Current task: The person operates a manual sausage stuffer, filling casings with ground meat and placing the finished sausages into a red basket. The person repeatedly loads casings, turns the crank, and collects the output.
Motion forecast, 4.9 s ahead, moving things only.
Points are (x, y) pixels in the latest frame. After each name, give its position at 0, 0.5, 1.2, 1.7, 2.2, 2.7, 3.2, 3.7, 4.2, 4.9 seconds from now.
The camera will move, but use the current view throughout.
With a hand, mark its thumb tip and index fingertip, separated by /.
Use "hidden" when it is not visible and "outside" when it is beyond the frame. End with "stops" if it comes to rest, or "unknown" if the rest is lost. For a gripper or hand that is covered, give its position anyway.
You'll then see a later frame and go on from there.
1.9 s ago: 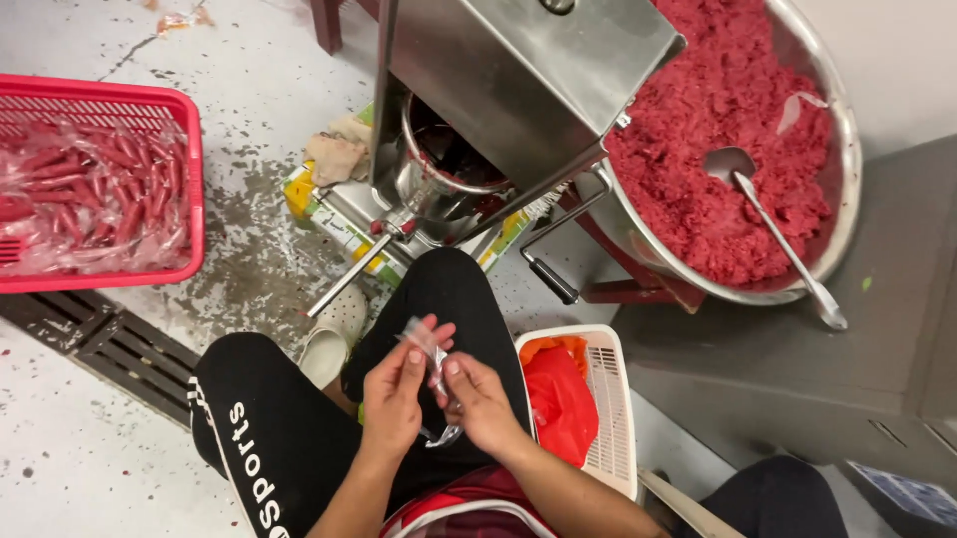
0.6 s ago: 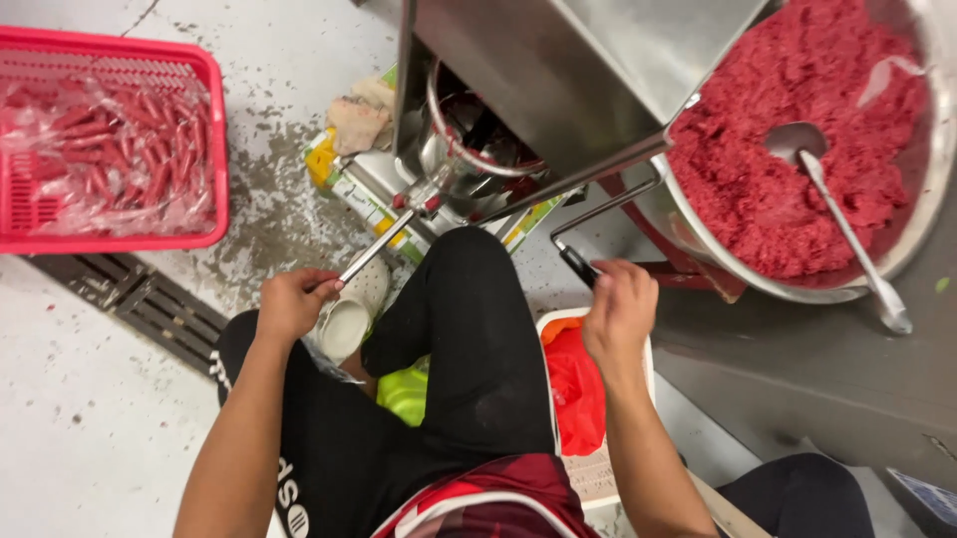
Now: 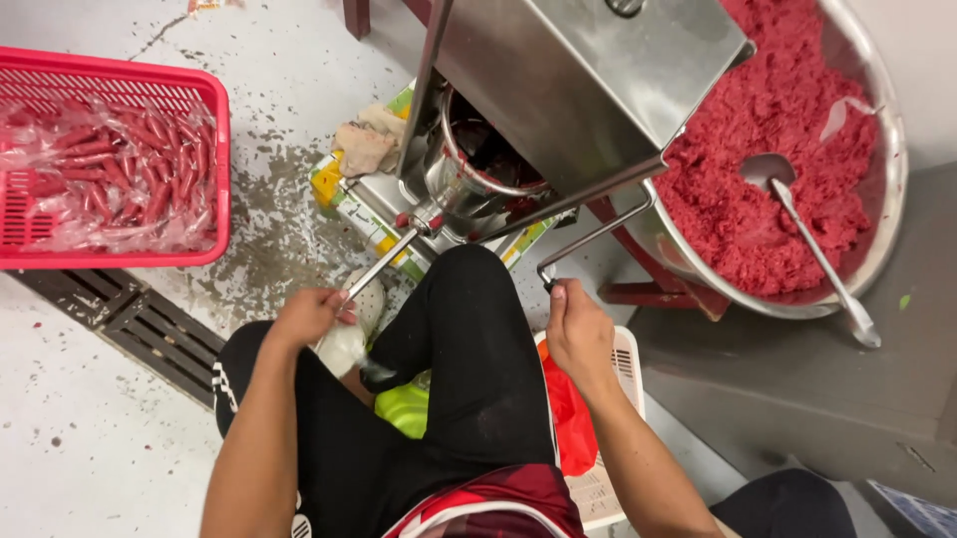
steel crank with black grip: (576, 245) (588, 292) (688, 252) (671, 244) (616, 298) (567, 270) stops
clear sausage casing: (353, 344) (371, 283) (379, 282) (359, 288) hidden hidden hidden hidden hidden hidden
clear sausage casing: hidden hidden hidden hidden hidden (496, 374) (453, 372) (318, 330) (306, 317) (331, 315)
left hand: (350, 296)/(353, 303) (353, 298)/(351, 306) (395, 259)/(388, 281) (357, 282)/(358, 305) (213, 238)/(130, 204) (469, 353)/(473, 325) (439, 353)/(439, 351) (333, 313)/(315, 315) (298, 311)/(295, 302) (332, 317)/(324, 301)
right hand: (558, 290)/(555, 291) (549, 405)/(569, 360) (696, 157)/(724, 180) (653, 205)/(661, 198) (628, 398)/(623, 353) (524, 351)/(504, 331) (453, 369)/(449, 361) (522, 338)/(505, 333) (574, 322)/(555, 317) (574, 317)/(551, 315)

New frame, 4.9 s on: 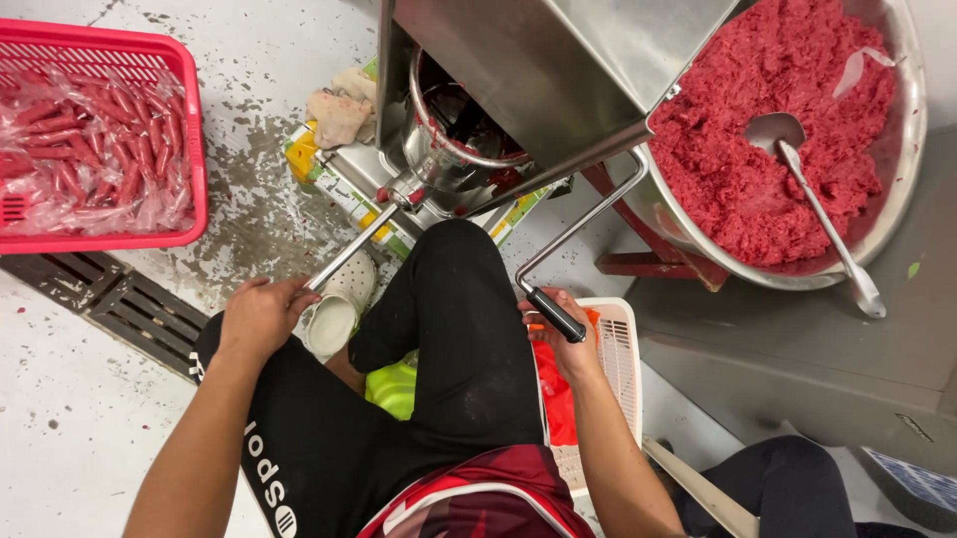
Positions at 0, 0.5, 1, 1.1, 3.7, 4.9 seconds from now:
steel crank with black grip: (556, 242) (556, 260) (668, 196) (644, 212) (572, 272) (572, 272)
clear sausage casing: (308, 296) (362, 229) (360, 267) (361, 268) hidden hidden
large bundle of plastic casings: hidden hidden hidden hidden (562, 125) (599, 255)
left hand: (312, 297)/(304, 280) (363, 219)/(360, 194) (368, 246)/(363, 267) (370, 249)/(371, 265) (377, 340)/(378, 326) (556, 297)/(567, 255)
right hand: (562, 292)/(538, 290) (530, 367)/(534, 331) (667, 203)/(686, 181) (602, 222)/(616, 235) (540, 162)/(551, 155) (560, 296)/(557, 277)

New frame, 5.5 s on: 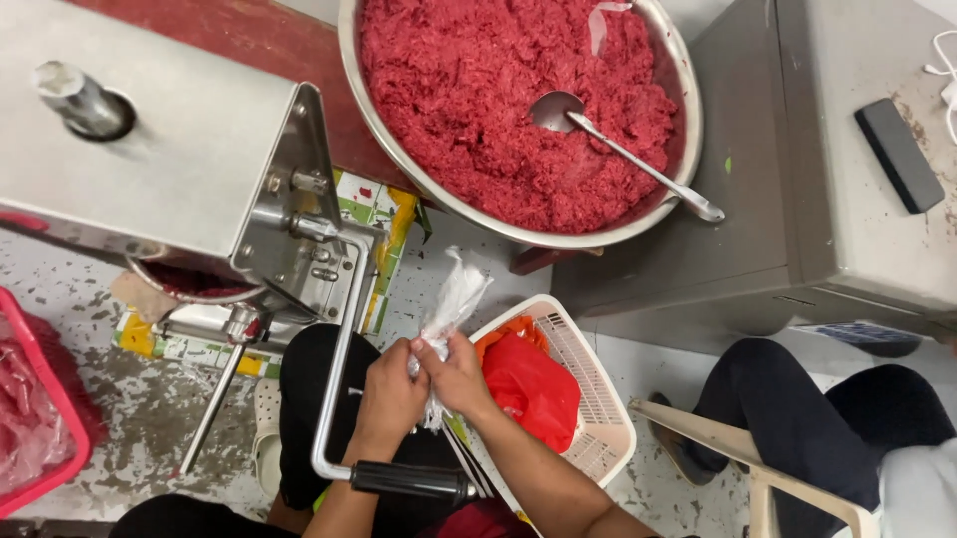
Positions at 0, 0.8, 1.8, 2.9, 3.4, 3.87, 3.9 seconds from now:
steel crank with black grip: (335, 389) (335, 389) (335, 389) (341, 389) (292, 425) (314, 406) (314, 406)
large bundle of plastic casings: (449, 317) (374, 184) hidden hidden hidden hidden hidden
small bunch of knotted casings: hidden (380, 379) (342, 480) (477, 428) (459, 458) (462, 446) (461, 446)
clear sausage casing: hidden hidden (291, 432) (198, 476) (198, 474) (187, 482) (186, 483)
left hand: (423, 357)/(415, 363) (370, 396)/(363, 424) (332, 502)/(325, 468) (196, 481)/(180, 472) (208, 470)/(196, 473) (163, 493)/(159, 480) (160, 495)/(157, 480)
right hand: (414, 342)/(415, 343) (363, 212)/(375, 218) (304, 463)/(309, 498) (466, 432)/(441, 406) (426, 495)/(488, 471) (428, 488)/(452, 466) (427, 487)/(443, 464)

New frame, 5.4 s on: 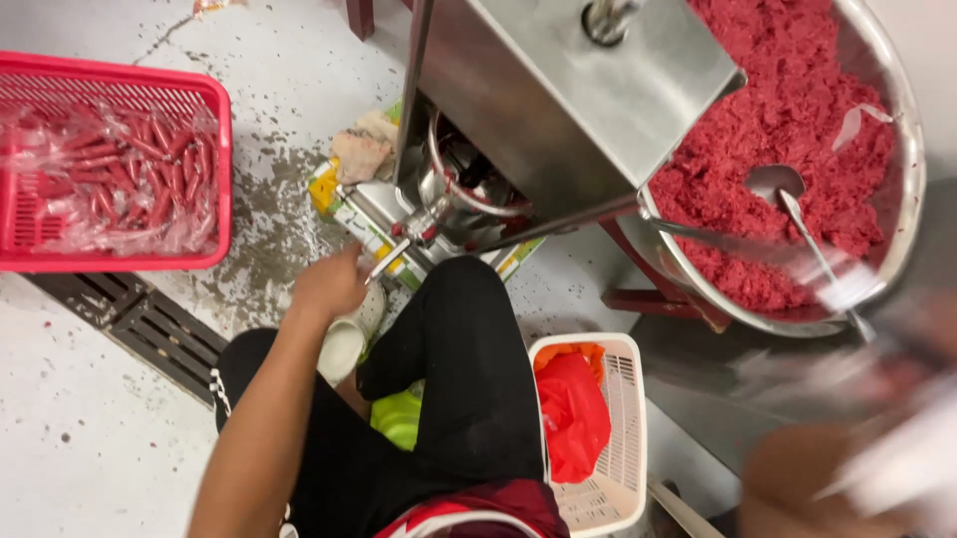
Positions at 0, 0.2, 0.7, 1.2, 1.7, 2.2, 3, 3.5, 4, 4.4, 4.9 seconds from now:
steel crank with black grip: (763, 251) (737, 131) (570, 284) (559, 332) (596, 266) stops
small bunch of knotted casings: (890, 456) (824, 134) (567, 362) (598, 422) (588, 333) (446, 412) (430, 413) (434, 406) (430, 416) (421, 420) (423, 416)
clear sausage casing: (363, 284) (373, 279) (366, 285) (320, 334) hidden hidden hidden hidden hidden hidden hidden
clear sausage casing: hidden hidden hidden hidden hidden hidden (388, 376) (396, 390) (370, 392) (355, 395) (368, 390)
left hand: (373, 267)/(363, 252) (381, 279)/(369, 282) (374, 270)/(372, 287) (356, 293)/(351, 312) (200, 251)/(181, 235) (426, 377)/(446, 373) (385, 384)/(402, 366) (399, 393)/(409, 373) (321, 397)/(362, 358) (392, 395)/(392, 390) (371, 394)/(387, 369)
right hand: (798, 243)/(797, 195) (742, 179)/(746, 165) (567, 365)/(570, 374) (589, 418)/(607, 443) (643, 298)/(611, 293) (420, 408)/(433, 431) (403, 404)/(397, 376) (407, 391)/(410, 385) (401, 410)/(405, 409) (380, 438)/(376, 390) (389, 412)/(386, 408)

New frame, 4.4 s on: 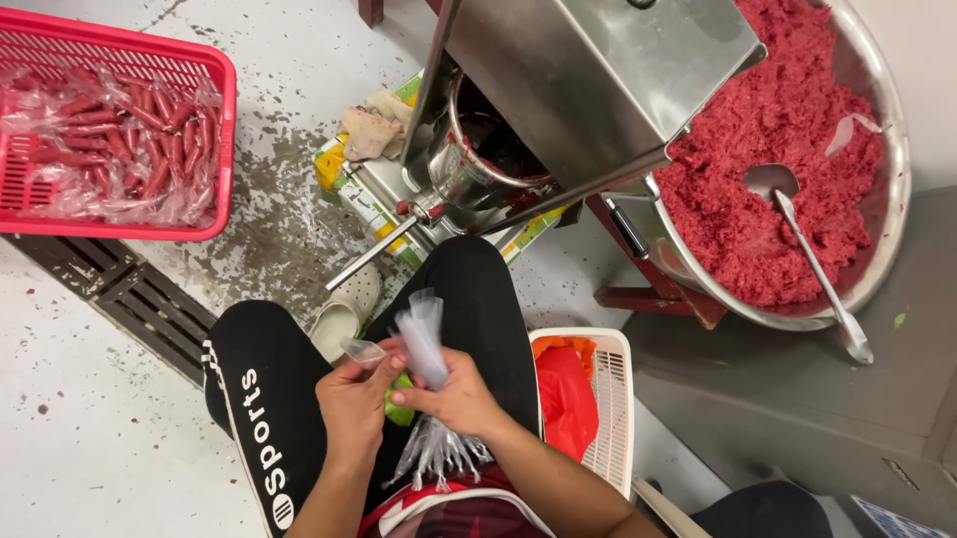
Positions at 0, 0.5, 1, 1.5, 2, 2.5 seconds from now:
steel crank with black grip: (619, 214) (619, 214) (623, 208) (633, 210) (611, 211) (597, 278)
small bunch of knotted casings: (431, 381) (431, 379) (680, 284) (644, 271) (607, 275) (601, 343)
clear sausage casing: (366, 354) (379, 350) (304, 294) (306, 324) (386, 252) (382, 249)
left hand: (403, 356)/(402, 352) (383, 352)/(398, 332) (293, 298)/(289, 289) (324, 303)/(318, 290) (399, 249)/(392, 246) (394, 242)/(380, 259)
right hand: (391, 396)/(387, 350) (398, 373)/(395, 369) (677, 249)/(661, 246) (637, 226)/(642, 233) (573, 262)/(598, 277) (559, 379)/(603, 387)

